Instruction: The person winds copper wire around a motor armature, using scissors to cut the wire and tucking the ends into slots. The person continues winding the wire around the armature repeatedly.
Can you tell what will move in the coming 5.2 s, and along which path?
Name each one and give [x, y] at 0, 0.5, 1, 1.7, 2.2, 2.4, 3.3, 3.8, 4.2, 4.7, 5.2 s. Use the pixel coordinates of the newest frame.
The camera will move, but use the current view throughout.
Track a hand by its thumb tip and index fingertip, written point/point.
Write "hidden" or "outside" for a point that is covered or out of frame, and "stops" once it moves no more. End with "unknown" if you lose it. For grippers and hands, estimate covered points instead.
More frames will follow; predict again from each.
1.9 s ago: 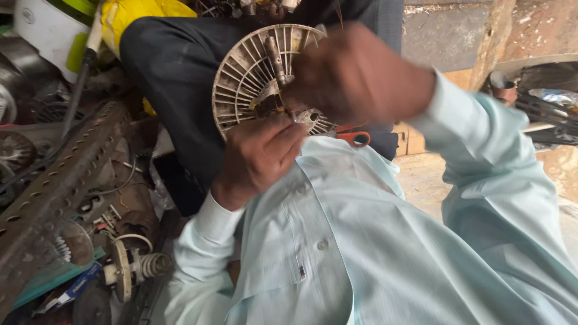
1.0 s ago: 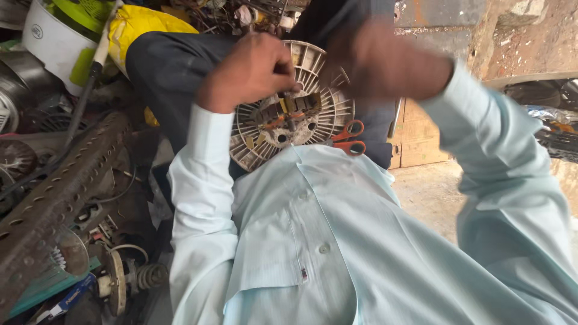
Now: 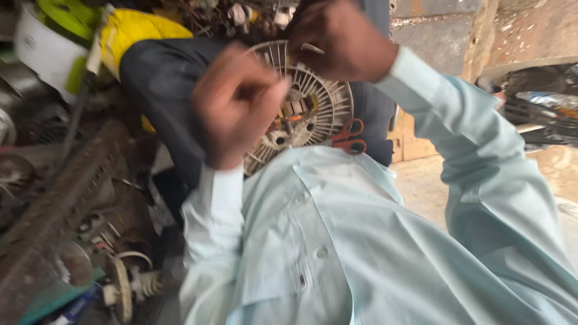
thin copper wire: [291, 68] [285, 114] [294, 116] [291, 111] [286, 111] [282, 113] [309, 61] [284, 94] [282, 105] [294, 103] [306, 84]
left hand: [279, 92]/[268, 86] [293, 139]/[287, 136] [290, 133]/[284, 120] [279, 117]/[280, 112] [276, 119]/[276, 111] [275, 119]/[275, 115] [306, 71]/[293, 68] [283, 135]/[279, 139] [288, 96]/[284, 88] [288, 84]/[280, 74] [292, 87]/[278, 79]
right hand: [301, 63]/[298, 58] [298, 100]/[293, 93] [324, 117]/[333, 97] [301, 119]/[301, 105] [296, 119]/[295, 105] [293, 121]/[291, 106] [319, 65]/[315, 55] [291, 75]/[289, 72] [316, 159]/[320, 155] [324, 119]/[313, 121] [320, 89]/[319, 82]

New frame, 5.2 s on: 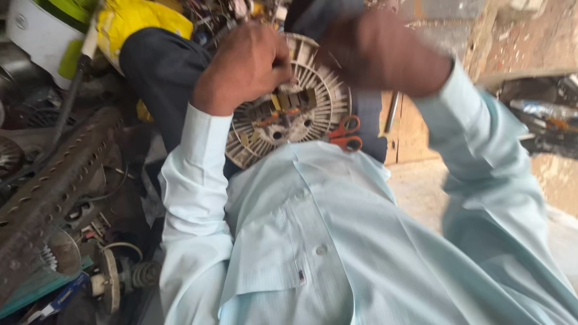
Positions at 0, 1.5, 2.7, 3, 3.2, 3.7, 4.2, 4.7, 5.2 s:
thin copper wire: [314, 65] [295, 70] [300, 65] [301, 102] [291, 82] [294, 103] [299, 113] [336, 36] [300, 87]
left hand: [300, 68]/[286, 58] [299, 110]/[293, 107] [300, 96]/[291, 93] [302, 84]/[298, 74] [297, 120]/[293, 116] [298, 119]/[294, 113] [292, 89]/[286, 83] [325, 85]/[318, 70] [292, 58]/[290, 49]
right hand: [329, 71]/[328, 64] [303, 62]/[294, 58] [306, 52]/[303, 45] [328, 134]/[324, 131] [308, 76]/[298, 69] [319, 109]/[311, 107] [324, 133]/[318, 131] [362, 6]/[360, 11] [331, 127]/[326, 124]

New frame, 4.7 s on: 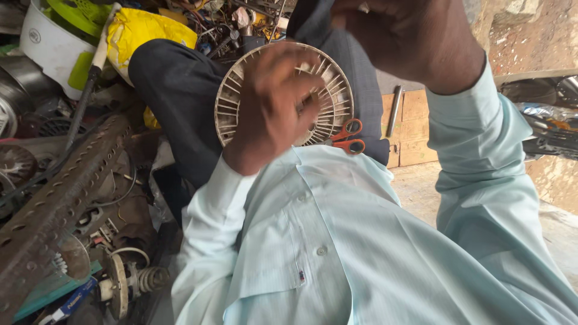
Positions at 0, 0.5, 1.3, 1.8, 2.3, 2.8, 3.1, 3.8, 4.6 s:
thin copper wire: [327, 50] [294, 98] [296, 97] [325, 122] [313, 44] [311, 118] [306, 51] [304, 97] [310, 76]
left hand: [318, 96]/[311, 82] [286, 71]/[284, 62] [289, 78]/[281, 69] [284, 116]/[273, 82] [293, 55]/[276, 56] [305, 142]/[312, 129] [303, 73]/[285, 67] [298, 76]/[292, 66] [300, 103]/[288, 83]
right hand: [351, 22]/[349, 26] [325, 136]/[320, 133] [325, 99]/[316, 95] [339, 123]/[341, 106] [346, 25]/[352, 20] [330, 137]/[317, 132] [318, 55]/[312, 47] [331, 109]/[328, 100] [328, 70]/[323, 68]

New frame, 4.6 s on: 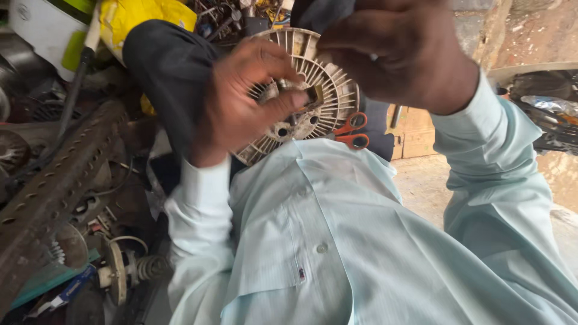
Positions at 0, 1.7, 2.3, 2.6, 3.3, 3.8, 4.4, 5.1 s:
thin copper wire: [312, 70] hidden [292, 102] [299, 99] [282, 76] [293, 47] [288, 66] [308, 55]
left hand: [301, 99]/[288, 78] [289, 119]/[284, 97] [289, 108]/[285, 103] [293, 111]/[292, 100] [274, 93]/[279, 79] [287, 79]/[275, 79] [289, 93]/[277, 93] [301, 73]/[289, 66]

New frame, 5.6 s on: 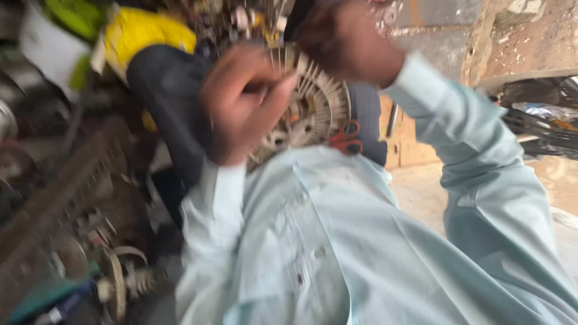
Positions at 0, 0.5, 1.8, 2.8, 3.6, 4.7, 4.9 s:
thin copper wire: [294, 61] [287, 81] [303, 63] [315, 83] [280, 116] [293, 118] [283, 78]
left hand: [281, 86]/[270, 88] [291, 112]/[281, 107] [302, 84]/[283, 79] [313, 135]/[309, 132] [290, 138]/[294, 134] [285, 106]/[286, 104] [284, 110]/[275, 111]
right hand: [302, 59]/[297, 51] [296, 61]/[291, 60] [312, 52]/[309, 48] [334, 75]/[335, 63] [306, 120]/[304, 116] [319, 128]/[309, 125] [291, 67]/[285, 61]

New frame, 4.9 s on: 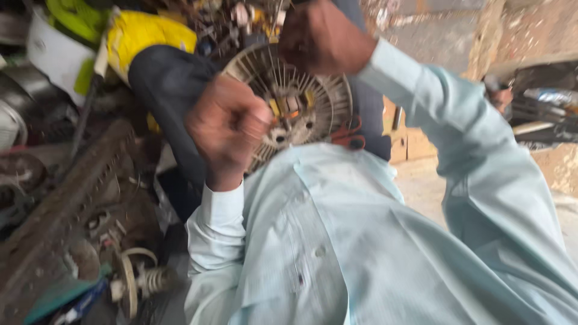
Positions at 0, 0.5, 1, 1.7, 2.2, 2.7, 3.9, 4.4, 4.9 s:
thin copper wire: [275, 79] [279, 101] [282, 123] [276, 84] [276, 114] [287, 112] [280, 115] [318, 61] [298, 69]
left hand: [277, 111]/[268, 113] [290, 130]/[283, 124] [293, 138]/[289, 129] [278, 118]/[272, 119] [289, 137]/[285, 129] [282, 120]/[283, 109] [289, 136]/[288, 131] [312, 87]/[314, 84] [289, 60]/[286, 58]
right hand: [283, 68]/[277, 62] [296, 88]/[288, 86] [297, 118]/[294, 115] [288, 78]/[285, 73] [296, 102]/[289, 98] [313, 136]/[303, 132] [302, 128]/[298, 123] [335, 51]/[332, 53] [322, 74]/[323, 69]

